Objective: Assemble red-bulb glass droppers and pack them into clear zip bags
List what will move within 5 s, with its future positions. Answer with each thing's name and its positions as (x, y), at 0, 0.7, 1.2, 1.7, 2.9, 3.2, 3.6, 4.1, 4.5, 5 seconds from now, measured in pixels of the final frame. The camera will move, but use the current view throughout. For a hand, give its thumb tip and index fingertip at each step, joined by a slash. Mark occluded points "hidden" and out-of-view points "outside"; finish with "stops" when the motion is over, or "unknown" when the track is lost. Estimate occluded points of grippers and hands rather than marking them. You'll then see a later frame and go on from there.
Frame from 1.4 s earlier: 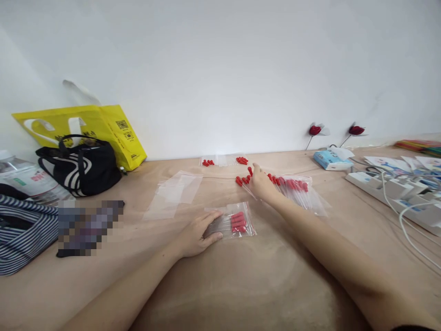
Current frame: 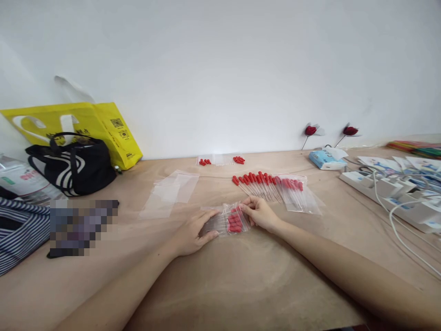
clear zip bag: (225, 220) (226, 220) (226, 219) (226, 220) (208, 186) stops
clear zip bag: hidden hidden hidden hidden (156, 205) (154, 200) (140, 205) (140, 196) (227, 222) (226, 221)
red-bulb glass dropper: hidden (260, 183) (258, 180) (261, 198) (261, 207) (259, 208) (259, 207) (258, 207) (259, 205) (257, 211)
left hand: (217, 232)/(221, 213) (217, 233)/(221, 213) (217, 233)/(221, 213) (216, 232)/(221, 213) (206, 187)/(207, 182) (166, 199)/(160, 197) (162, 193)/(157, 189) (143, 201)/(145, 196) (219, 240)/(230, 223) (232, 238)/(237, 214)
right hand: (238, 206)/(242, 209) (253, 180)/(256, 178) (257, 179)/(260, 165) (264, 193)/(266, 181) (257, 199)/(254, 187) (255, 202)/(252, 191) (255, 203)/(252, 191) (254, 203)/(251, 190) (254, 201)/(252, 200) (249, 205)/(252, 206)

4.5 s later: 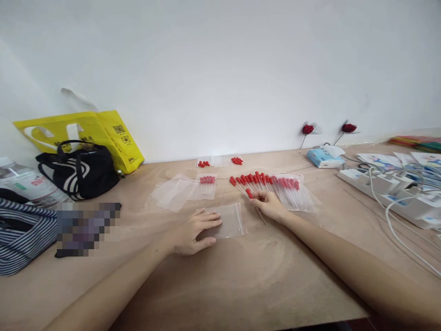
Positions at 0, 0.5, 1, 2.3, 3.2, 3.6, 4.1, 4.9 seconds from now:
red-bulb glass dropper: (256, 205) (253, 211) (254, 210) (229, 219) (227, 219) (229, 217) stops
red-bulb glass dropper: hidden hidden hidden hidden (253, 185) (253, 181) (258, 198) (231, 215)
left hand: (215, 239)/(226, 223) (228, 237)/(233, 214) (227, 232)/(229, 209) (226, 229)/(227, 212) (217, 230)/(227, 218) (218, 233)/(224, 216) stops
right hand: (250, 200)/(249, 199) (245, 205)/(248, 206) (249, 198)/(247, 202) (238, 217)/(239, 216) (249, 182)/(250, 181) (248, 182)/(252, 167) (257, 193)/(264, 182) (243, 215)/(237, 216)

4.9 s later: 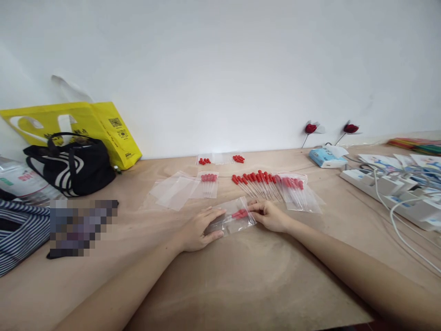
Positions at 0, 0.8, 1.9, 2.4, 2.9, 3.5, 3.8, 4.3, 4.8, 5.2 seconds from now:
red-bulb glass dropper: hidden (245, 186) (255, 198) (236, 211) (230, 214) (228, 213) (228, 213) (228, 213) (229, 213) hidden
red-bulb glass dropper: (242, 186) (242, 186) (242, 186) (242, 186) (242, 186) (240, 184) (241, 183) (264, 192) (257, 197) (238, 207)
right hand: (247, 215)/(240, 216) (241, 184)/(239, 184) (258, 193)/(262, 188) (244, 207)/(244, 202) (237, 206)/(239, 212) (240, 184)/(239, 182) (244, 184)/(241, 176) (267, 189)/(275, 176) (256, 192)/(264, 188) (247, 203)/(246, 200)

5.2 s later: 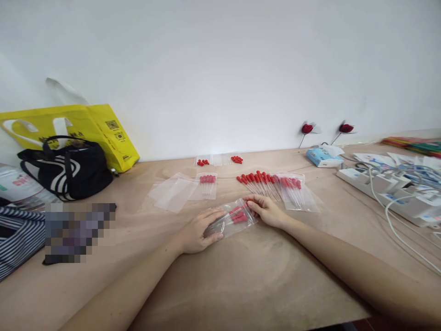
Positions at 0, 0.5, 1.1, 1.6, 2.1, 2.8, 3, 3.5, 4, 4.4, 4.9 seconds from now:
red-bulb glass dropper: (238, 208) (231, 213) (227, 213) (227, 213) (227, 213) (227, 213) (226, 212) hidden hidden hidden hidden
red-bulb glass dropper: hidden (246, 186) (246, 186) (247, 187) (254, 180) (261, 201) (260, 202) (245, 213) (234, 221) (232, 222) (235, 225)
right hand: (247, 203)/(246, 201) (242, 209)/(246, 206) (243, 209)/(243, 203) (247, 186)/(245, 186) (252, 184)/(251, 174) (257, 203)/(265, 187) (257, 201)/(265, 189) (251, 215)/(250, 211) (244, 218)/(247, 218) (244, 220)/(248, 223) (242, 214)/(248, 213)

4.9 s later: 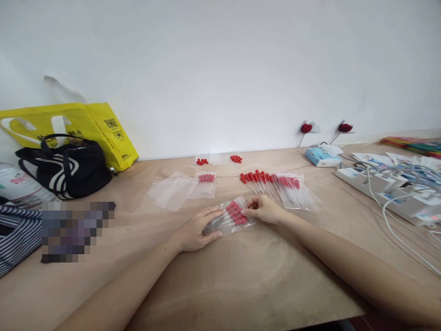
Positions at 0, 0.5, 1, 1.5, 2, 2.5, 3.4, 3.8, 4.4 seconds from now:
clear zip bag: (228, 217) (227, 200) (217, 190) stops
clear zip bag: (179, 193) (179, 190) (174, 191) (227, 213) (228, 215) (228, 215) (234, 215) (236, 218) (238, 220)
red-bulb glass dropper: hidden hidden hidden hidden (259, 186) (262, 194) (241, 214) (236, 222) (236, 224)
left hand: (221, 234)/(226, 213) (191, 201)/(186, 193) (176, 199)/(176, 203) (219, 228)/(223, 222) (221, 231)/(225, 217) (221, 232)/(225, 217) (225, 231)/(229, 214) (228, 232)/(230, 210) (219, 237)/(226, 223)
right hand: (241, 213)/(246, 212) (237, 181)/(233, 182) (229, 178)/(226, 176) (255, 188)/(260, 188) (249, 178)/(255, 183) (260, 192)/(270, 176) (250, 215)/(251, 204) (249, 220)/(243, 200) (261, 182)/(261, 180)

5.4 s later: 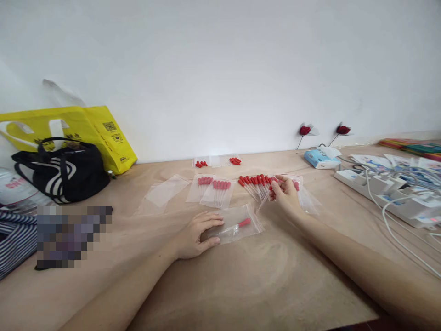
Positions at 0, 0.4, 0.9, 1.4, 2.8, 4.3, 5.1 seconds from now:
red-bulb glass dropper: (268, 194) (251, 208) (236, 219) (235, 221) (234, 221) (236, 224) hidden
red-bulb glass dropper: hidden hidden hidden (266, 187) (243, 210) (234, 220) hidden
left hand: (219, 240)/(227, 225) (218, 240)/(224, 217) stops
right hand: (272, 180)/(275, 177) (260, 195)/(264, 195) (249, 215)/(242, 217) (257, 183)/(260, 182) (252, 202)/(253, 200) (257, 186)/(258, 182) (262, 192)/(269, 186)

